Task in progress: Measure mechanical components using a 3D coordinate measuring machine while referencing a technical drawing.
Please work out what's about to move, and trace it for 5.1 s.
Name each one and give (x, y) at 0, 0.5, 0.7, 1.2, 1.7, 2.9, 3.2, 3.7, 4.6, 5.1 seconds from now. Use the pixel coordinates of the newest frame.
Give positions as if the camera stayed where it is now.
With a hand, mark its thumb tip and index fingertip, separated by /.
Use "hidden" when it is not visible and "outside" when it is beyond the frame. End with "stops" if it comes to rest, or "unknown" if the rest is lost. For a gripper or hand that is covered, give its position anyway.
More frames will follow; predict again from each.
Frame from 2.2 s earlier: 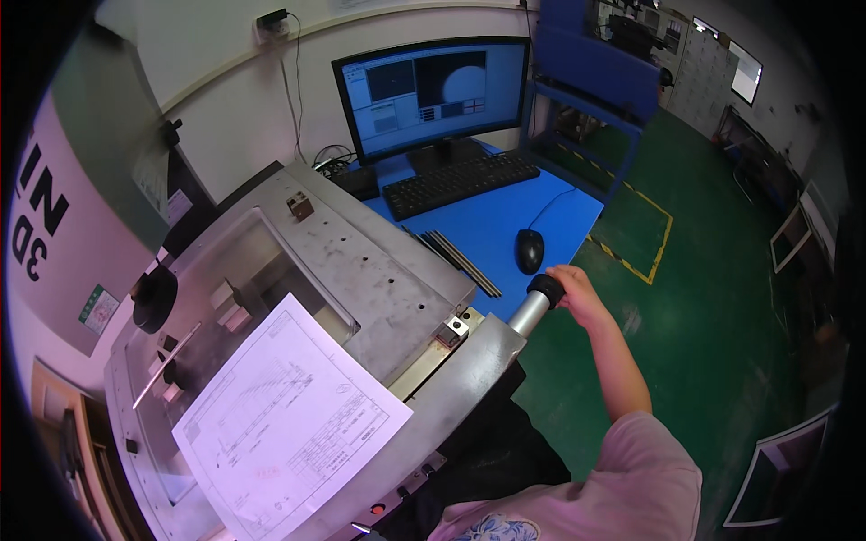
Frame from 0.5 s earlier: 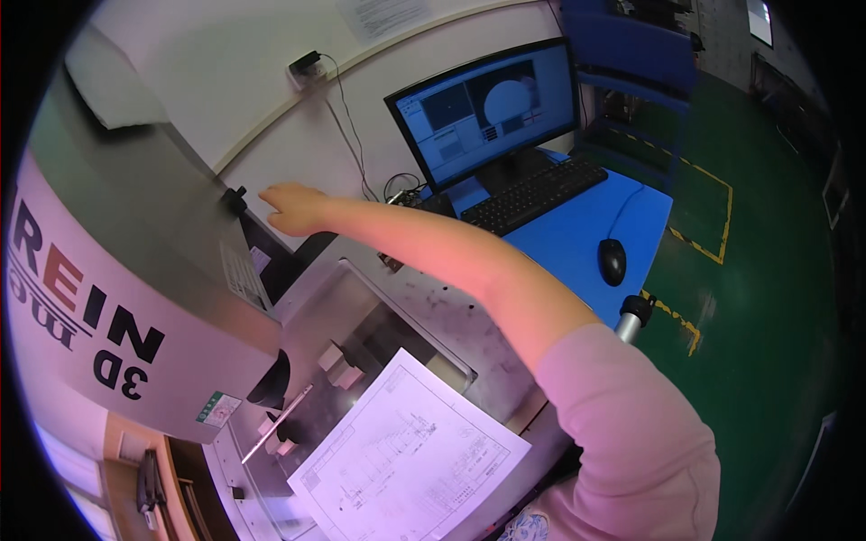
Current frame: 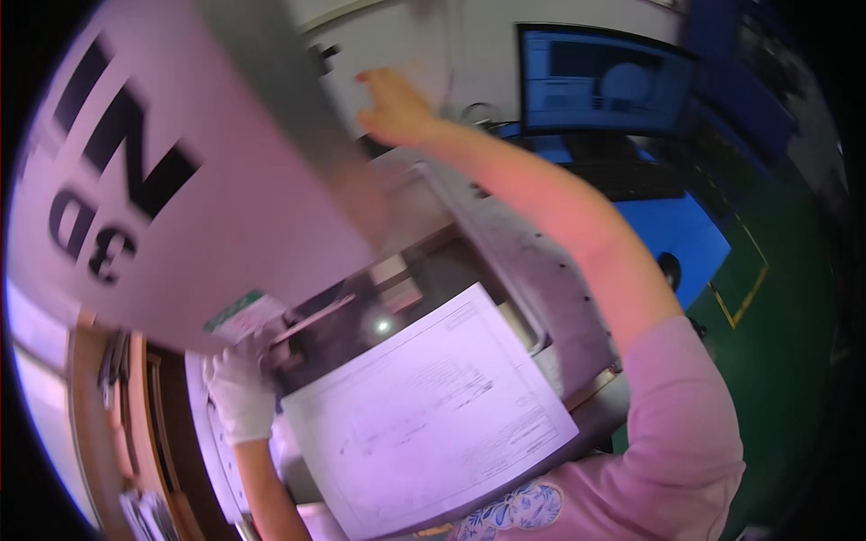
left hand: (257, 360)/(247, 339) (268, 363)/(247, 346) (272, 353)/(252, 354) (274, 353)/(253, 345) (271, 361)/(253, 345) (267, 360)/(252, 351) (268, 359)/(252, 354) (265, 355)/(255, 349) (277, 347)/(273, 351) (276, 348)/(268, 351)
right hand: (364, 109)/(358, 76) (328, 75)/(327, 48) (321, 70)/(316, 55) (325, 64)/(319, 55) (317, 48)/(313, 50) (313, 49)/(313, 49) (319, 55)/(317, 59) (316, 60)/(315, 57) (321, 72)/(322, 73) (317, 66)/(308, 63)

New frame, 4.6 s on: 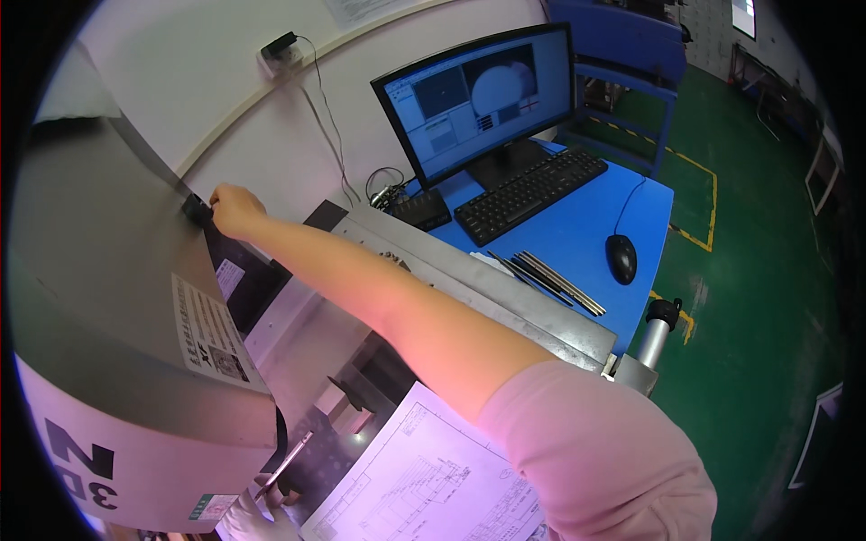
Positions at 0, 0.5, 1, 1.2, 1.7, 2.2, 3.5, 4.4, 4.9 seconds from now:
left hand: (269, 487)/(267, 490) (266, 490)/(262, 493) (272, 492)/(268, 495) (274, 492)/(269, 494) (267, 492)/(262, 490) (268, 493)/(260, 492) (261, 494)/(259, 491) (237, 512)/(203, 493) unknown
right hand: (214, 207)/(216, 206) (206, 204)/(198, 203) (211, 198)/(210, 197) (198, 191)/(189, 189) (219, 199)/(216, 195) (201, 192)/(202, 190) (212, 206)/(214, 198) (622, 218)/(617, 209) (655, 302)/(635, 304)

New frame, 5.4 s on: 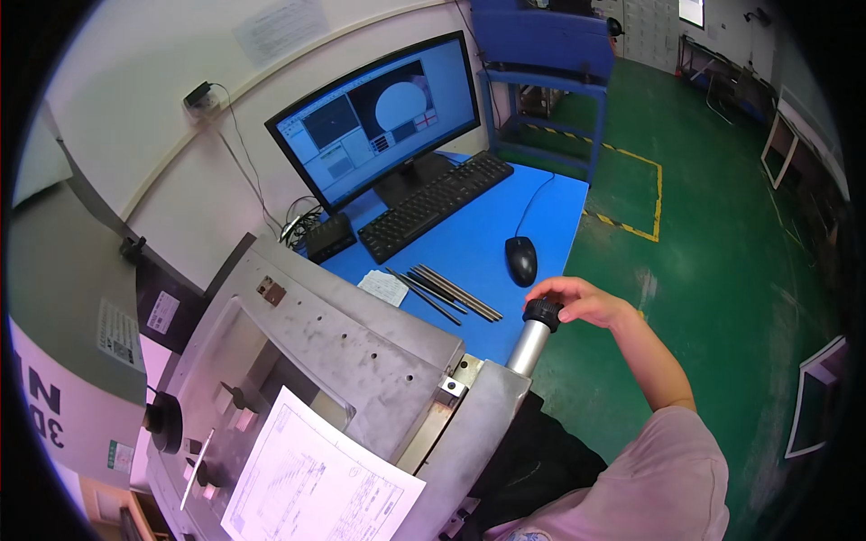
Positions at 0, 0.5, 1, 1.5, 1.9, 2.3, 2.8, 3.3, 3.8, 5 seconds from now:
right hand: (562, 321)/(531, 298) (562, 321)/(532, 300) (562, 322)/(530, 301) (559, 321)/(528, 300) (557, 321)/(528, 301) (557, 321)/(527, 301) (557, 314)/(527, 298) (507, 272)/(517, 241) stops

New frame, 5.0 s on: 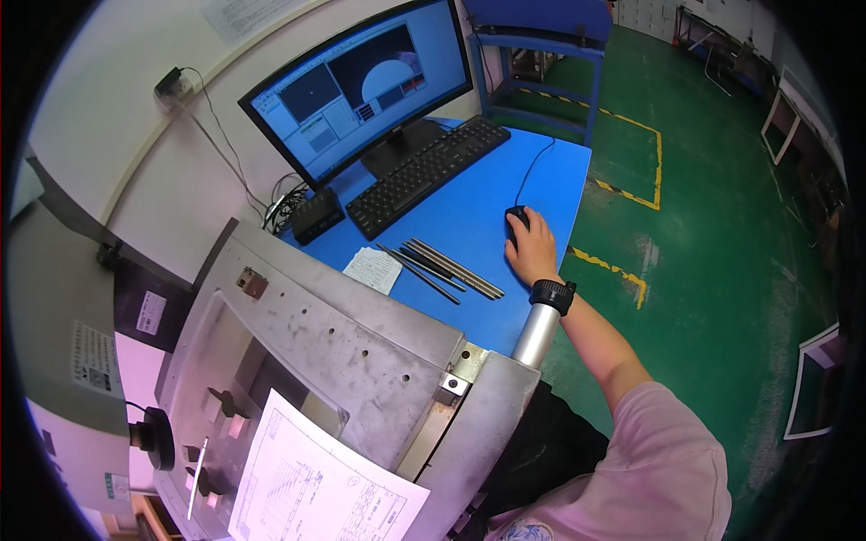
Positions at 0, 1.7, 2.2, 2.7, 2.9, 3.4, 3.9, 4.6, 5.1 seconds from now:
metal and glass measuring stage: (257, 408) (257, 408) (257, 408) (257, 408) (257, 408) (257, 408) (257, 408) (257, 408) (257, 480)

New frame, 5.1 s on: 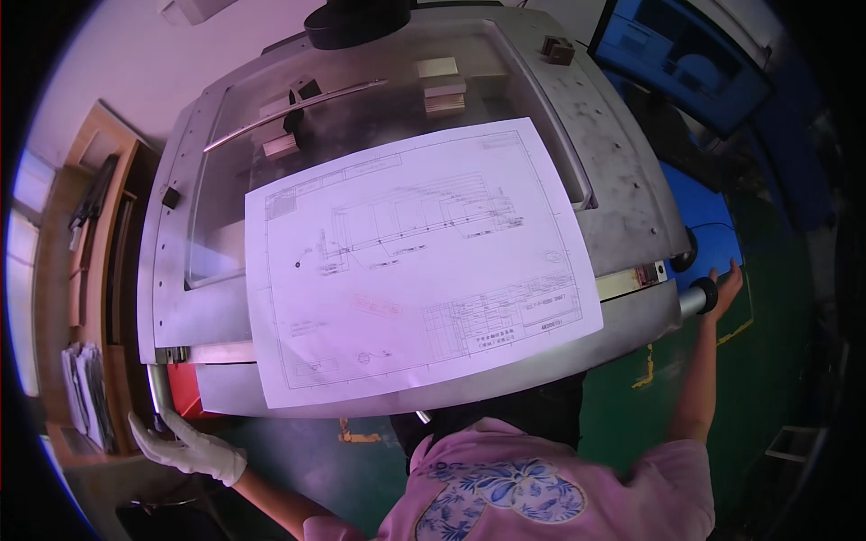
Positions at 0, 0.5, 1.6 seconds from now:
left hand: (157, 410)/(132, 413) (184, 363)/(161, 351) (192, 364)/(167, 350)
right hand: (716, 268)/(732, 260) (722, 261)/(720, 238) (474, 178)/(445, 126)

